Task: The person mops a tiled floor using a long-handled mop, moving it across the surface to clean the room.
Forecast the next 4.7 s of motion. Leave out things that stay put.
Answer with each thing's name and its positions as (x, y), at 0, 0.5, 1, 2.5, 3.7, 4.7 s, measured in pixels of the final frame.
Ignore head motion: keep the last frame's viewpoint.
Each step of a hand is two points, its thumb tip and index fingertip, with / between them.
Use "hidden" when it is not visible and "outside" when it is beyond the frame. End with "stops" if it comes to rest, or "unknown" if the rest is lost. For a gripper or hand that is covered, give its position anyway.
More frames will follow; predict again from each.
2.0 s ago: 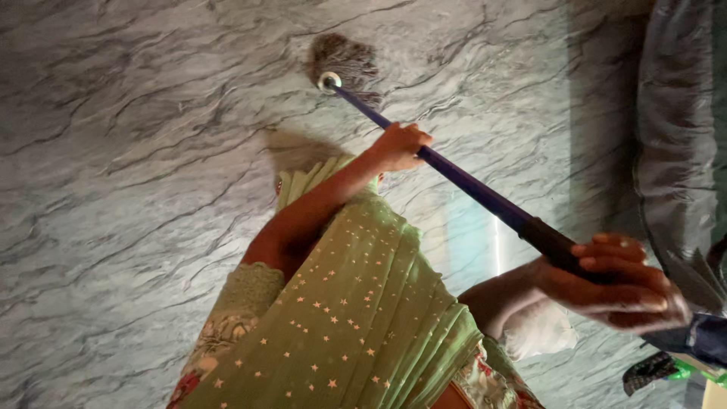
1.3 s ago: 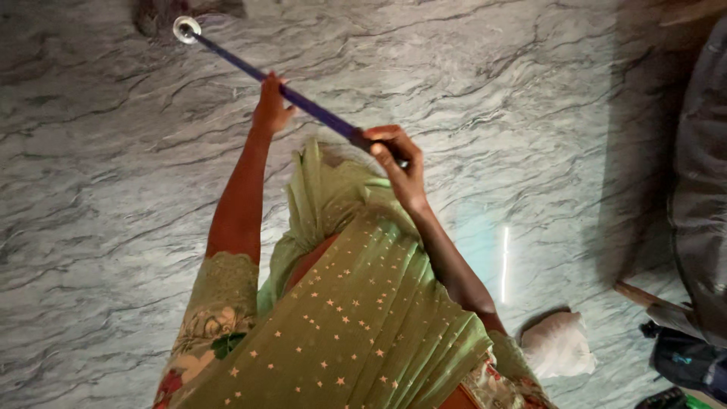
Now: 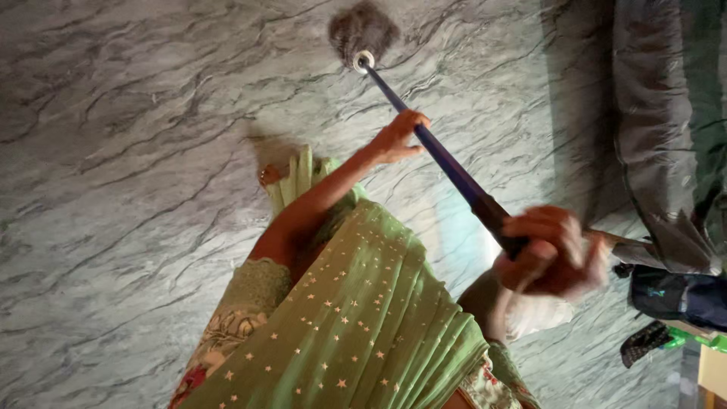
string mop with blue handle: (426, 137) (419, 161) (201, 135) (402, 161) (98, 131) (153, 89)
left hand: (423, 151)/(427, 125) (408, 164)/(402, 159) (226, 142)/(209, 126) (407, 155)/(406, 150) (140, 133)/(120, 118) (224, 91)/(190, 71)
right hand: (560, 245)/(591, 228) (686, 247)/(687, 223) (306, 136)/(307, 108) (475, 294)/(465, 265) (154, 168)/(168, 138) (131, 184)/(177, 188)

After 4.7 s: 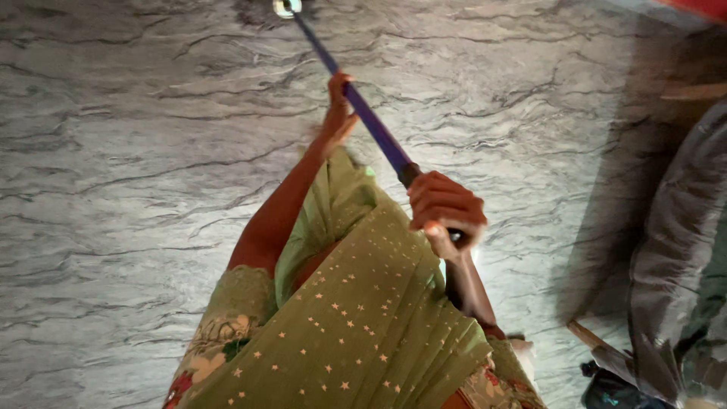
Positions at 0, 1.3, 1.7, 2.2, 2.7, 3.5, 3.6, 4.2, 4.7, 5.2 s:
string mop with blue handle: (357, 102) (366, 62) outside outside (118, 30) (145, 19) (158, 7) (294, 69) (292, 8) (352, 168)
left hand: (366, 104)/(352, 78) (374, 80)/(377, 69) (263, 23)/outside outside (172, 68)/(149, 52) (216, 58)/(174, 24) (226, 51)/(191, 12) (331, 96)/(325, 82) (343, 89)/(331, 58) (390, 269)/(384, 256)
right hand: (428, 227)/(415, 224) (309, 177)/(346, 175) (231, 128)/(232, 112) (179, 66)/(161, 60) outside (157, 47)/(207, 82) (164, 57)/(212, 85) (243, 198)/(277, 207) (297, 94)/(305, 119) (373, 343)/(371, 332)

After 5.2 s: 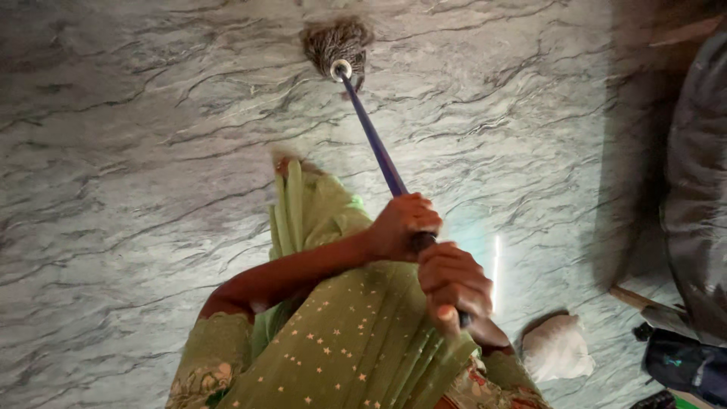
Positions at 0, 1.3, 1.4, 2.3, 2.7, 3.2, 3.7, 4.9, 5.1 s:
string mop with blue handle: (381, 153) (379, 132) (367, 119) (300, 114) (301, 175) (260, 101) (244, 160) (117, 102) (94, 61)
left hand: (433, 246)/(425, 234) (425, 188)/(415, 188) (404, 165)/(392, 166) (347, 166)/(336, 164) (378, 234)/(367, 239) (333, 156)/(322, 153) (333, 215)/(318, 221) (231, 166)/(221, 168) (202, 113)/(191, 112)
right hand: (444, 306)/(436, 301) (418, 213)/(409, 205) (393, 193)/(388, 197) (321, 195)/(326, 201) (368, 289)/(372, 298) (310, 173)/(317, 185) (315, 265)/(316, 269) (171, 199)/(190, 207) (141, 125)/(162, 142)

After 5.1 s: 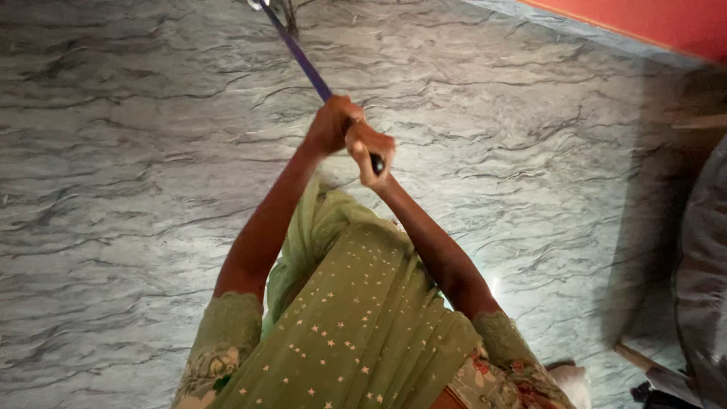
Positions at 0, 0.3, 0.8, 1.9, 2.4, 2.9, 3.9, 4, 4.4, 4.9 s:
string mop with blue handle: (315, 77) (310, 99) (285, 74) (283, 126) (361, 171) (484, 204) (470, 251) (449, 246) (351, 206) (337, 214)
left hand: (368, 132)/(358, 130) (379, 154)/(367, 154) (352, 124)/(340, 126) (352, 162)/(338, 163) (367, 178)/(351, 148) (458, 205)/(470, 179) (447, 229)/(451, 221) (428, 221)/(431, 215) (337, 195)/(341, 180) (325, 204)/(326, 186)
right hand: (358, 139)/(356, 154) (370, 177)/(376, 175) (336, 137)/(336, 150) (341, 201)/(350, 211) (404, 260)/(415, 263) (507, 298)/(517, 306) (494, 354)/(503, 359) (477, 352)/(485, 352) (387, 308)/(391, 292) (412, 295)/(402, 304)

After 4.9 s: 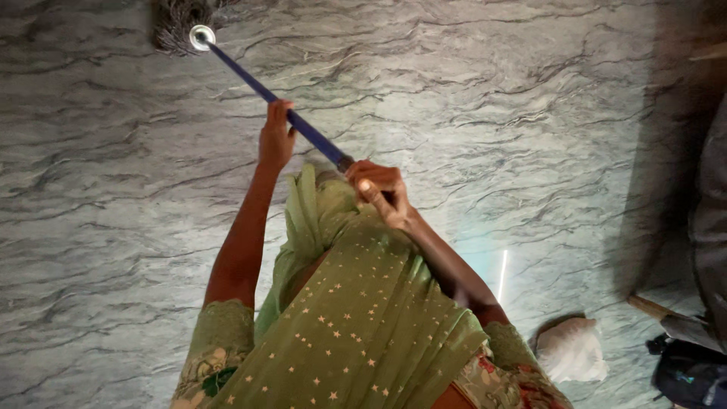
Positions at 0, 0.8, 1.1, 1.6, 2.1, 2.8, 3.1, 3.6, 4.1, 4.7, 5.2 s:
string mop with blue handle: (295, 119) (521, 174) (536, 193) (470, 180) (317, 127) (393, 170) (475, 200) (534, 255) (478, 226) (298, 155) (358, 183)
left hand: (295, 128)/(291, 105) (483, 184)/(505, 156) (504, 192)/(515, 180) (441, 172)/(446, 164) (310, 130)/(310, 112) (384, 184)/(376, 144) (445, 206)/(453, 165) (513, 237)/(509, 230) (455, 208)/(450, 205) (300, 152)/(285, 126) (362, 186)/(338, 148)
right hand: (366, 181)/(362, 201) (598, 280)/(576, 273) (654, 308)/(614, 297) (658, 309)/(607, 285) (410, 208)/(394, 206) (486, 293)/(479, 285) (549, 357)/(543, 333) (628, 401)/(609, 378) (645, 377)/(601, 344) (374, 229)/(364, 213) (494, 272)/(453, 265)

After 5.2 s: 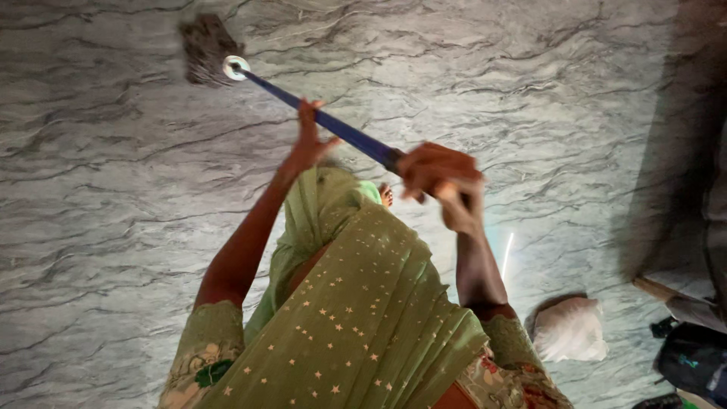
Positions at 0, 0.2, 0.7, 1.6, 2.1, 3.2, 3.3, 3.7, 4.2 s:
string mop with blue handle: (327, 122) (401, 144) (503, 183) (321, 142) (276, 148) (524, 208) (519, 213) (431, 174) (489, 140)
left hand: (345, 139)/(318, 97) (401, 175)/(389, 123) (476, 192)/(494, 168) (313, 146)/(314, 126) (292, 158)/(268, 121) (485, 198)/(495, 187) (477, 200)/(487, 189) (397, 175)/(395, 157) (438, 152)/(441, 127)
right hand: (447, 190)/(410, 192) (582, 292)/(516, 265) (611, 309)/(562, 279) (465, 187)/(431, 194) (369, 190)/(359, 210) (694, 381)/(654, 354) (712, 373)/(675, 361) (577, 239)/(547, 250) (660, 195)/(625, 208)

